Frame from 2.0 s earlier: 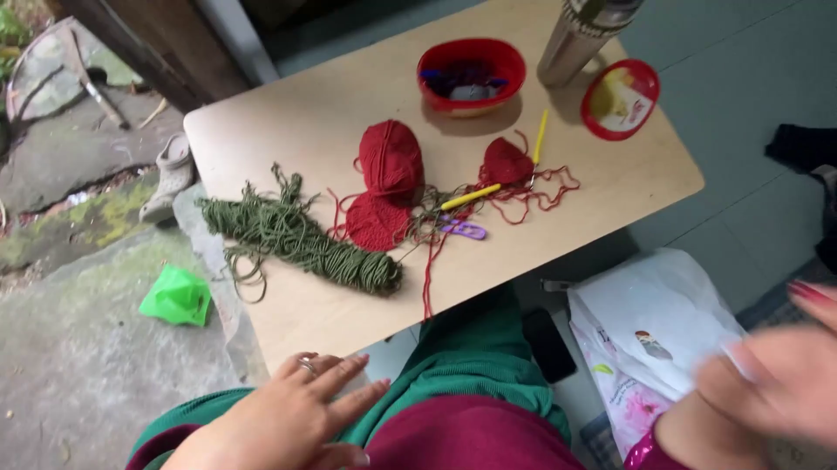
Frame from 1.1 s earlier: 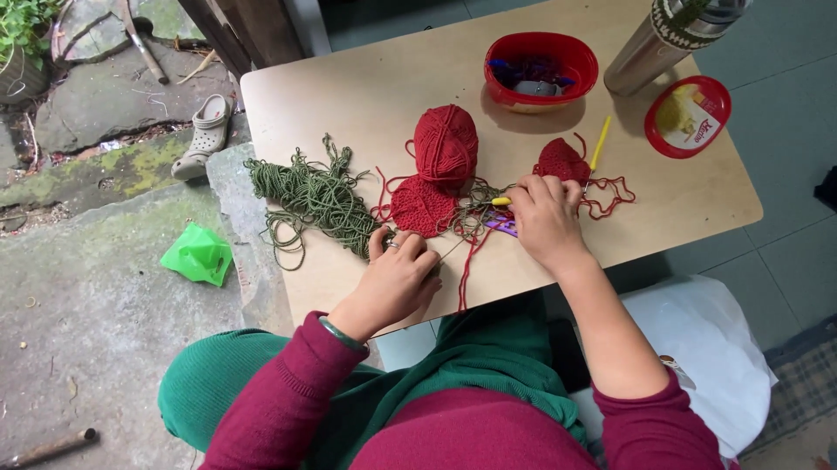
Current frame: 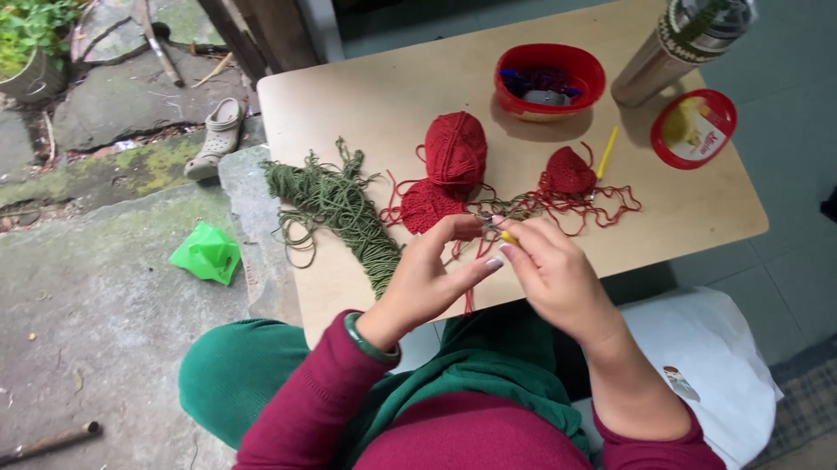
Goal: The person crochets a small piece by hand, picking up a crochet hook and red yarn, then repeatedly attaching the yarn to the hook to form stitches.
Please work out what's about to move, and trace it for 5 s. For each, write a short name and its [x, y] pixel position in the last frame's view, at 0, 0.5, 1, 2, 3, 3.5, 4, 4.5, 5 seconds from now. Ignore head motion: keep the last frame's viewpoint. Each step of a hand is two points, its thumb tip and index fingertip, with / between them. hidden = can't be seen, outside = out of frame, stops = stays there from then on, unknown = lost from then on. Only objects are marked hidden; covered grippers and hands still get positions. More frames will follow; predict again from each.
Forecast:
yellow crochet hook: [509, 238] [455, 261] [450, 284] [450, 285] [510, 290] [501, 276] [499, 273] [486, 303] [470, 301]
small green crochet piece: [485, 222] [442, 255] [427, 263] [434, 266] [450, 275] [448, 258] [442, 252] [445, 261] [449, 250]
left hand: [494, 268]/[489, 230] [404, 258]/[414, 250] [433, 278]/[435, 241] [441, 283]/[445, 249] [452, 281]/[456, 253] [452, 266]/[451, 239] [446, 263]/[452, 237] [448, 272]/[453, 232] [441, 256]/[436, 219]
right hand: [509, 242]/[497, 220] [468, 255]/[456, 251] [461, 271]/[459, 262] [466, 279]/[440, 259] [481, 296]/[469, 266] [480, 283]/[487, 266] [470, 275]/[478, 265] [467, 291]/[478, 290] [461, 277]/[478, 283]

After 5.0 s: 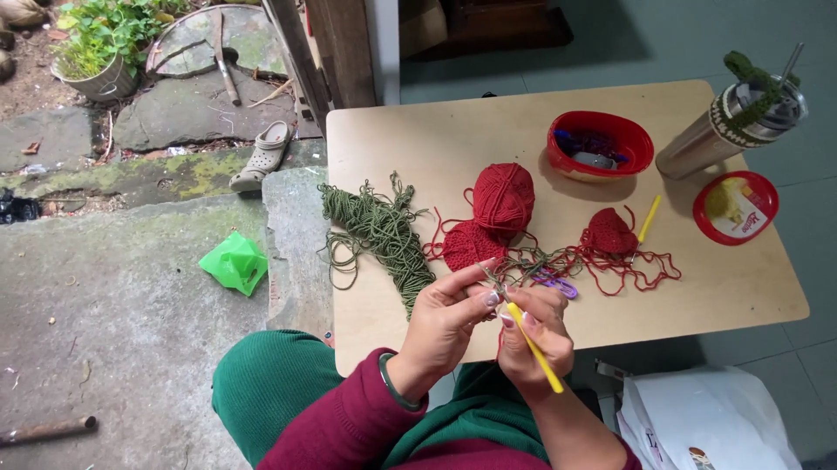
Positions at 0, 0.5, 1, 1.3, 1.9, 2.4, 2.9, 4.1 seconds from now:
yellow crochet hook: [531, 343] [541, 336] [551, 333] [561, 321] [528, 353] [557, 345] [550, 329] [566, 315]
small green crochet piece: [501, 291] [471, 293] [472, 305] [476, 301] [498, 305] [481, 306] [491, 308] [491, 311]
left hand: [490, 297]/[487, 260] [466, 298]/[469, 262] [467, 306]/[477, 277] [472, 299]/[482, 274] [490, 310]/[489, 269] [475, 309]/[486, 279] [492, 320]/[499, 282] [486, 324]/[502, 288]
right hand: [512, 319]/[531, 327] [514, 325]/[522, 323] [523, 328]/[535, 321] [535, 320]/[545, 313] [506, 325]/[509, 311] [527, 335]/[538, 330] [527, 322]/[540, 315] [549, 313]/[554, 308]

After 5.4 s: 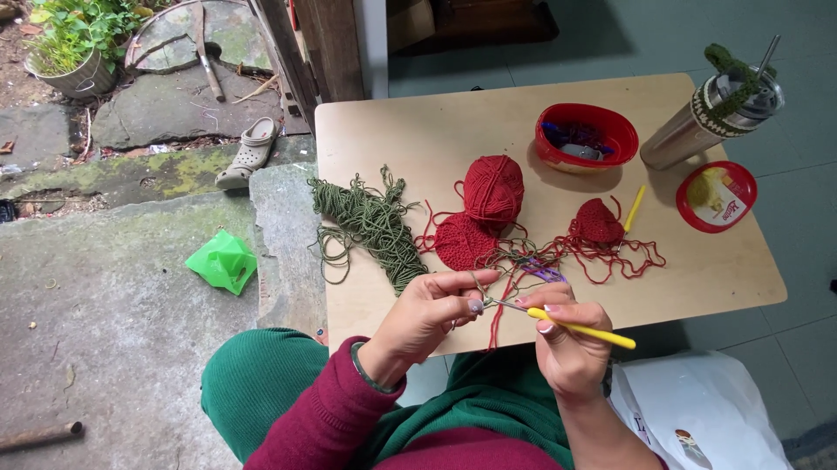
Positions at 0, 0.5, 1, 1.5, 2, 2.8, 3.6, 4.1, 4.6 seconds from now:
yellow crochet hook: [569, 325] [562, 304] [568, 321] [564, 306] [567, 319] [558, 304] [565, 326] [584, 320] [560, 329]
small green crochet piece: [485, 302] [493, 300] [491, 294] [493, 305] [492, 298] [492, 308] [504, 305] [487, 314] [502, 318]
left hand: [479, 302]/[495, 273] [488, 309]/[499, 271] [486, 306]/[495, 263] [482, 313]/[502, 276] [486, 312]/[491, 258] [488, 319]/[501, 277] [497, 322]/[503, 274] [478, 316]/[500, 284] [503, 330]/[507, 284]
right hand: [543, 324]/[553, 317] [545, 304]/[548, 298] [542, 318]/[558, 313] [549, 311]/[551, 302] [542, 318]/[553, 312] [549, 304]/[548, 298] [538, 322]/[549, 317] [563, 324]/[568, 317] [536, 325]/[535, 314]

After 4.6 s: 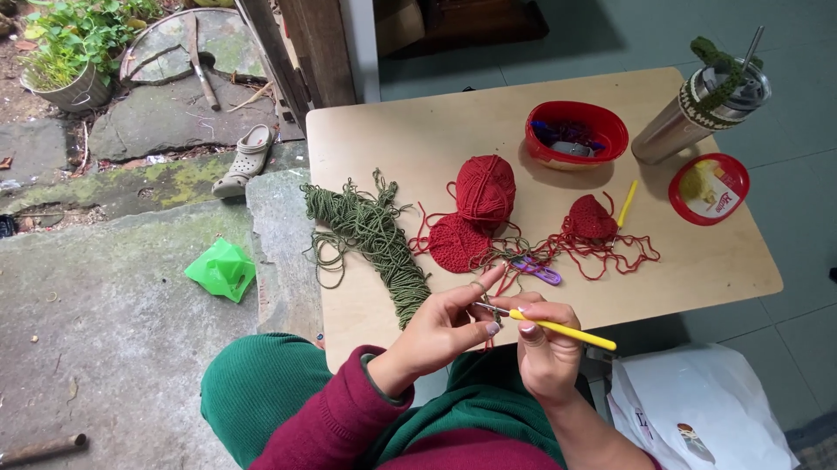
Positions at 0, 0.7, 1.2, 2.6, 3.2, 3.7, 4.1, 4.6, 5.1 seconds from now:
yellow crochet hook: [552, 326] [543, 367] [566, 331] [561, 314] [552, 338] [556, 338] [543, 355] [571, 327] [566, 306]
small green crochet piece: [496, 317] [499, 316] [487, 309] [479, 313] [489, 308] [495, 303] [504, 312] [488, 307] [483, 311]
left hand: [496, 329]/[500, 283] [497, 325]/[509, 285] [484, 313]/[494, 282] [469, 318]/[489, 308] [495, 314]/[497, 288] [500, 311]/[500, 269] [500, 313]/[501, 275] [486, 309]/[490, 298] [476, 313]/[499, 294]
right hand: [528, 323]/[527, 313] [516, 344]/[502, 346] [543, 330]/[540, 323] [546, 315]/[537, 312] [525, 324]/[521, 311] [527, 326]/[518, 317] [525, 333]/[506, 332] [545, 326]/[540, 321] [555, 305]/[545, 301]

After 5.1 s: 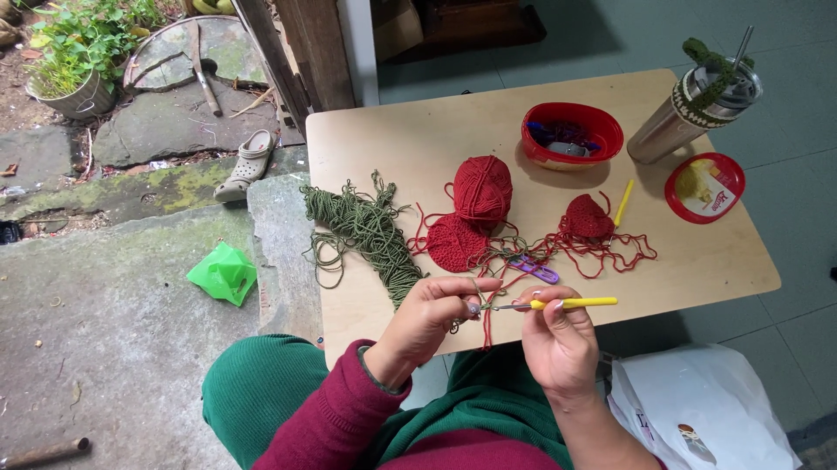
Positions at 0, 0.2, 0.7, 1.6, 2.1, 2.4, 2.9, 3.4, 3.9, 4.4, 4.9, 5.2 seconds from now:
yellow crochet hook: [561, 303] [555, 323] [565, 327] [557, 335] [537, 360] [559, 338] [561, 311] [558, 337] [548, 350] [543, 357] [562, 338] [573, 337]
small green crochet piece: [480, 308] [489, 304] [494, 301] [500, 309] [503, 319] [491, 309] [482, 311] [499, 311] [494, 320] [498, 319] [500, 315] [487, 316]
left hand: [473, 311]/[495, 292] [490, 313]/[497, 287] [488, 313]/[499, 266] [495, 319]/[489, 325] [505, 325]/[504, 268] [489, 321]/[502, 273] [473, 317]/[499, 275] [498, 325]/[495, 260] [500, 329]/[480, 243] [502, 334]/[485, 248] [495, 332]/[491, 256] [479, 325]/[496, 267]
right hand: [551, 302]/[541, 298] [534, 317]/[526, 306] [540, 324]/[540, 318] [525, 327]/[518, 315] [519, 333]/[511, 338] [533, 332]/[530, 330] [550, 316]/[540, 307] [539, 330]/[526, 330] [523, 340]/[520, 341] [518, 339]/[512, 340] [538, 336]/[541, 327] [549, 334]/[549, 330]

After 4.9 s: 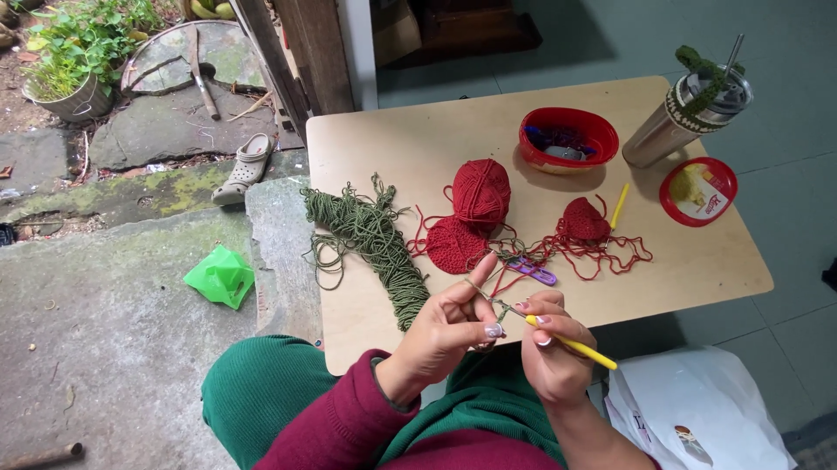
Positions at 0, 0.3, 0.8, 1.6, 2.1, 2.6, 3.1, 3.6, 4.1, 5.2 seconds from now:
yellow crochet hook: [562, 338] [573, 337] [566, 316] [566, 335] [531, 361] [587, 335] [561, 361] [562, 362] [537, 366] [573, 331]
small green crochet piece: [501, 316] [487, 317] [483, 320] [500, 319] [501, 319] [487, 308] [495, 306] [498, 310] [509, 320] [488, 325]
left hand: [496, 332]/[491, 257] [481, 325]/[496, 269] [471, 326]/[500, 275] [505, 332]/[503, 264] [503, 320]/[495, 271] [489, 311]/[491, 269] [496, 314]/[501, 276] [498, 316]/[501, 277] [507, 326]/[497, 274] [477, 334]/[503, 315]
right hand: [539, 336]/[542, 327] [549, 334]/[549, 330] [554, 318]/[548, 313] [537, 334]/[527, 323] [518, 333]/[505, 336] [555, 328]/[557, 322] [538, 349]/[528, 344] [540, 348]/[532, 341] [519, 343]/[509, 343] [553, 331]/[541, 327]

